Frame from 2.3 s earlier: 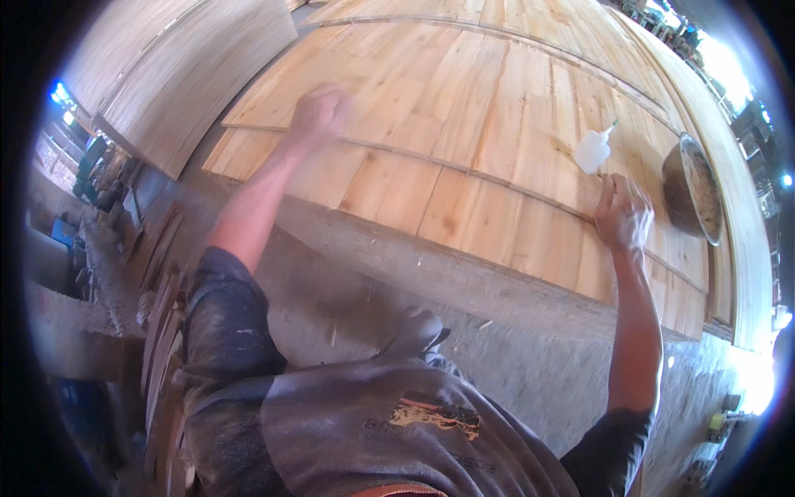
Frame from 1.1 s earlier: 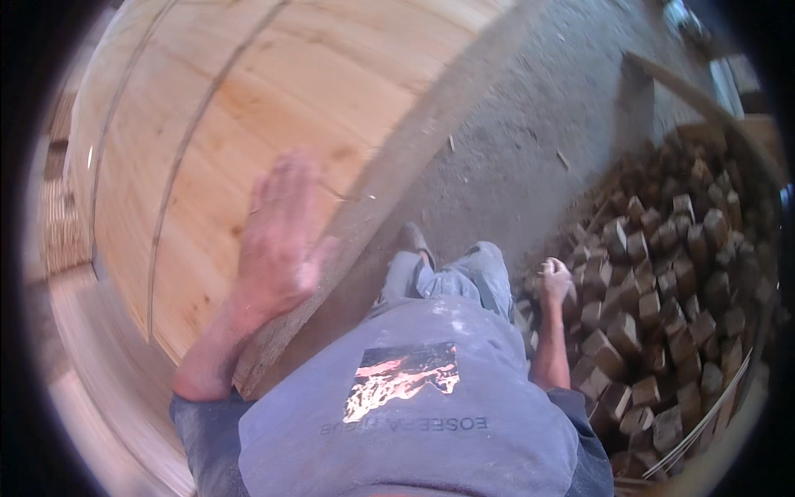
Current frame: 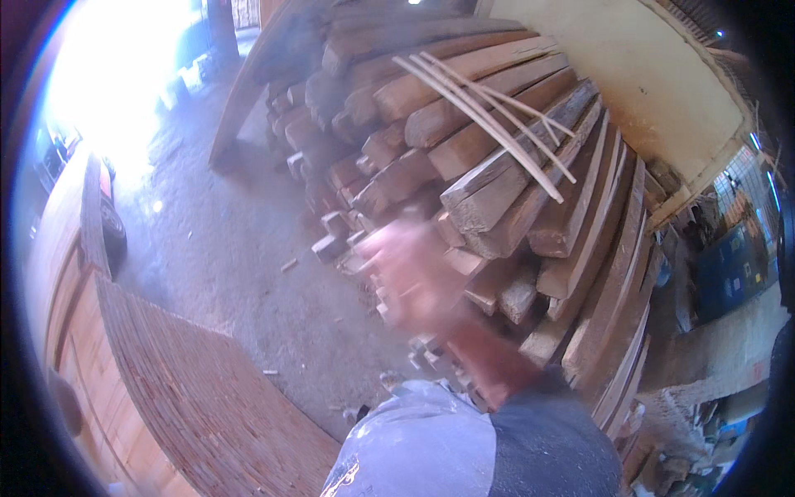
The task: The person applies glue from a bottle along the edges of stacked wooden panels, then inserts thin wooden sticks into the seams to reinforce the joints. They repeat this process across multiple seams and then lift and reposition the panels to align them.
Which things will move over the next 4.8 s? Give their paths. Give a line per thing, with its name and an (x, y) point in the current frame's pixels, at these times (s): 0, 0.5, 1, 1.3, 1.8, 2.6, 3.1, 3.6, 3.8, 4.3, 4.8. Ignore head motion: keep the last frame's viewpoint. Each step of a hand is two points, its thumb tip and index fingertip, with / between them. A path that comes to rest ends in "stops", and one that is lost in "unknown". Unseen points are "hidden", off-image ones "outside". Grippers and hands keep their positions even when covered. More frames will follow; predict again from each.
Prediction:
thin wooden stick: (522, 107) (522, 107) (517, 79) (502, 84) (230, 488) outside stops
left hand: (203, 477)/(181, 477) (203, 495)/(190, 496) outside outside (221, 478)/(196, 457) outside outside outside stops
right hand: (392, 258)/(384, 245) (534, 109)/(536, 104) (525, 99)/(529, 95) (494, 103)/(501, 102) (321, 371)/(322, 375) outside outside outside outside stops

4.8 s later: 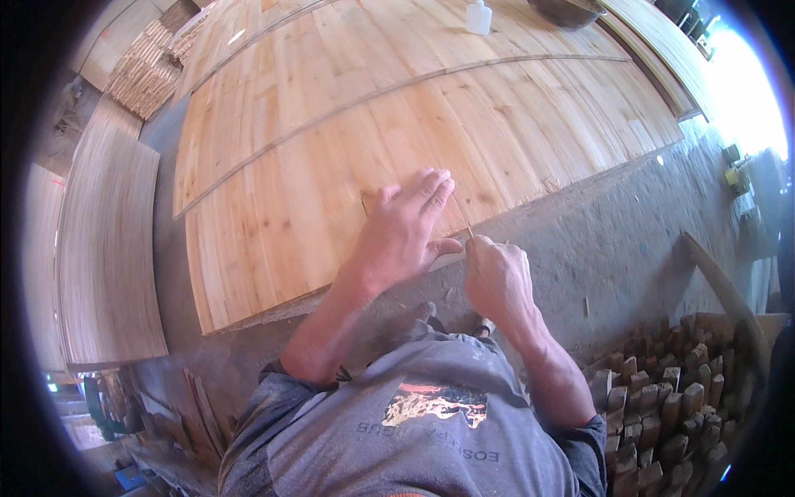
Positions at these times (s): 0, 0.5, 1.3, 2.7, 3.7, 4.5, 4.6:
left hand: (464, 249)/(448, 180) (458, 245)/(444, 184) (472, 243)/(453, 203) (466, 241)/(443, 212) (472, 235)/(424, 217) (474, 238)/(414, 215) (474, 239)/(413, 215)
right hand: (471, 252)/(476, 263) (489, 294)/(490, 292) (739, 311)/(745, 301) (553, 32)/(553, 31) (467, 248)/(429, 185) (481, 212)/(442, 159) (476, 224)/(437, 171)

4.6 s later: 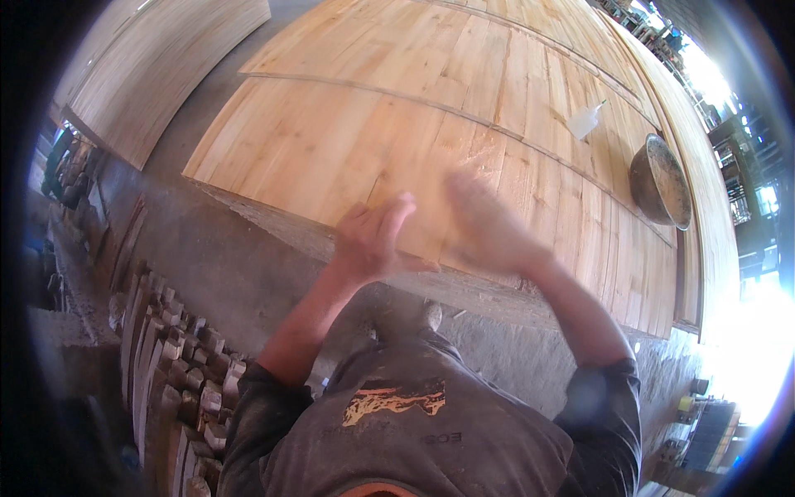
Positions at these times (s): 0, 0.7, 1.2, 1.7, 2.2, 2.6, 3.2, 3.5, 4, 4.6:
small white plastic glue bottle: (584, 122) (584, 122) (584, 122) (608, 274) (501, 321) (474, 299) (517, 274) (492, 266) (487, 244) (499, 187)
left hand: (437, 264)/(408, 207) (431, 264)/(404, 204) (428, 268)/(404, 204) (433, 265)/(407, 201) (452, 276)/(452, 244) (450, 250)/(454, 257) (380, 241)/(389, 233) (384, 261)/(393, 256) (392, 260)/(397, 253) (384, 259)/(393, 253)
right hand: (448, 255)/(453, 193) (436, 233)/(447, 168) (578, 127)/(611, 128) (614, 258)/(610, 245) (489, 322)/(501, 297) (465, 309)/(469, 295) (517, 280)/(516, 259) (496, 270)/(482, 255) (488, 255)/(483, 239) (495, 193)/(494, 182)

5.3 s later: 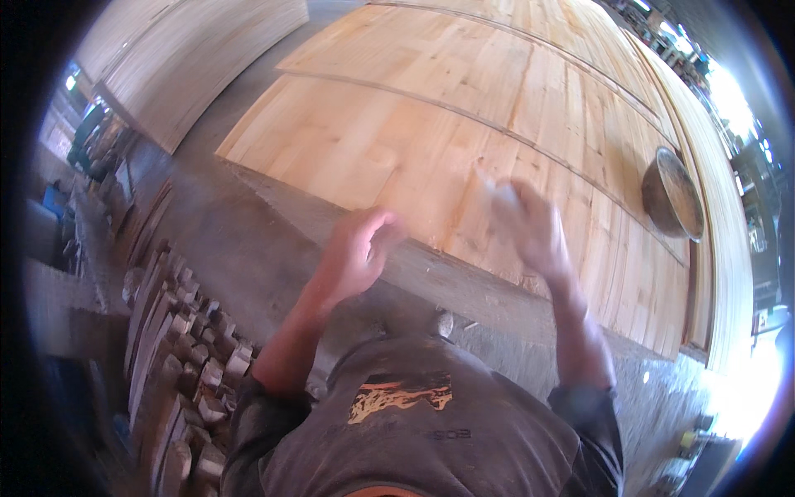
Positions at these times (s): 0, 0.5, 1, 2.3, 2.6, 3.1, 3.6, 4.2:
small white plastic glue bottle: (506, 201) (475, 267) (472, 265) hidden hidden (624, 157) (211, 196) (147, 399)
metal bowl of sawdust: (672, 195) (672, 195) (672, 195) (672, 195) (676, 190) (656, 158) (182, 207) (144, 387)
left hand: (394, 229)/(394, 230) (422, 215)/(421, 218) (419, 211)/(411, 218) (645, 338)/(642, 329) (539, 240)/(552, 231) (359, 240)/(359, 219) (184, 244)/(213, 220) (156, 399)/(161, 398)
right hand: (490, 201)/(492, 189) (464, 270)/(472, 245) (460, 268)/(468, 245) (662, 176)/(661, 178) (673, 178)/(680, 179) (676, 177)/(670, 181) (252, 138)/(252, 142) (156, 228)/(169, 228)

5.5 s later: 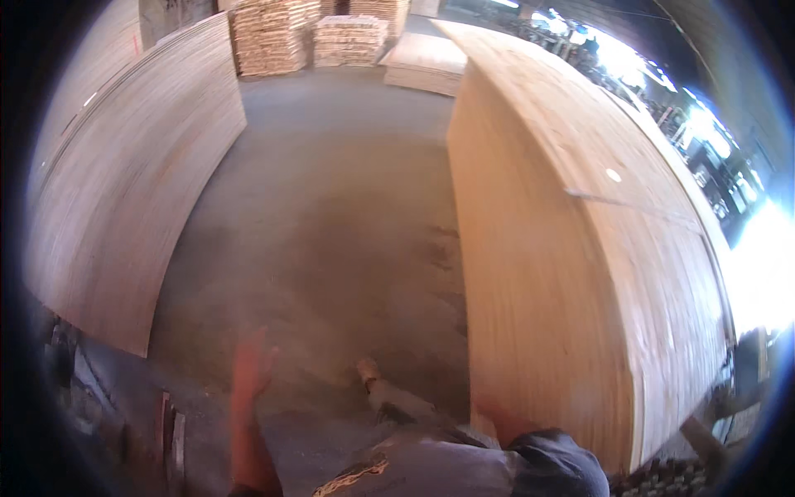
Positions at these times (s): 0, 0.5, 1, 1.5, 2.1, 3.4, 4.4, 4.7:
large laminated wooden panel: (565, 106) (565, 106) (565, 106) (565, 106) (565, 106) (457, 16) (446, 12) (460, 24)
left hand: (263, 369)/(250, 349) (234, 300)/(232, 308) (276, 108)/(275, 113) (294, 93)/(291, 97) (380, 35)/(379, 36) (453, 20)/(457, 22) (429, 11)/(432, 11) (431, 18)/(435, 20)
right hand: (464, 402)/(465, 401) (399, 270)/(404, 268) (349, 183)/(349, 187) (370, 86)/(369, 92) (398, 82)/(396, 85) (435, 18)/(434, 21) (409, 26)/(410, 30) (427, 25)/(429, 27)

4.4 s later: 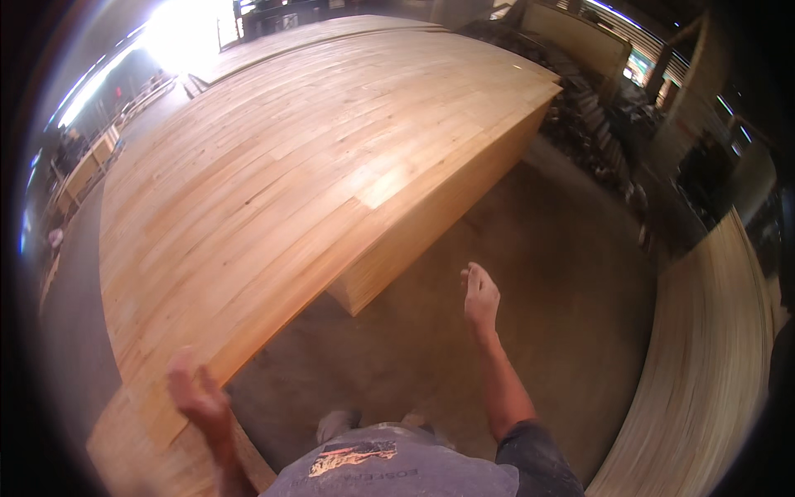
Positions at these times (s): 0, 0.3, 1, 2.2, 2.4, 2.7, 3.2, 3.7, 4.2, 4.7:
large laminated wooden panel: (292, 174) (333, 143) (442, 95) (434, 103) (419, 119) (390, 124) (267, 178) (227, 215) (172, 225) (162, 227)
large laminated wooden panel: (503, 65) (503, 65) (503, 65) (458, 125) (429, 165) (396, 182) (232, 308) (120, 292) (152, 314) (157, 290)
left hand: (193, 365)/(185, 347) (253, 317)/(245, 308) (274, 283)/(264, 278) (289, 249)/(286, 244) (308, 242)/(306, 235) (314, 234)/(309, 235) (340, 214)/(328, 213) (122, 396)/(114, 391) (112, 287)/(127, 292) (118, 276)/(125, 276)
right hand: (475, 268)/(470, 267) (496, 161)/(495, 159) (497, 112)/(494, 110) (487, 113)/(484, 110) (491, 111)/(486, 109) (484, 111)/(480, 107) (413, 133)/(407, 126) (359, 183)/(356, 178) (352, 244)/(359, 238) (296, 317)/(311, 307)

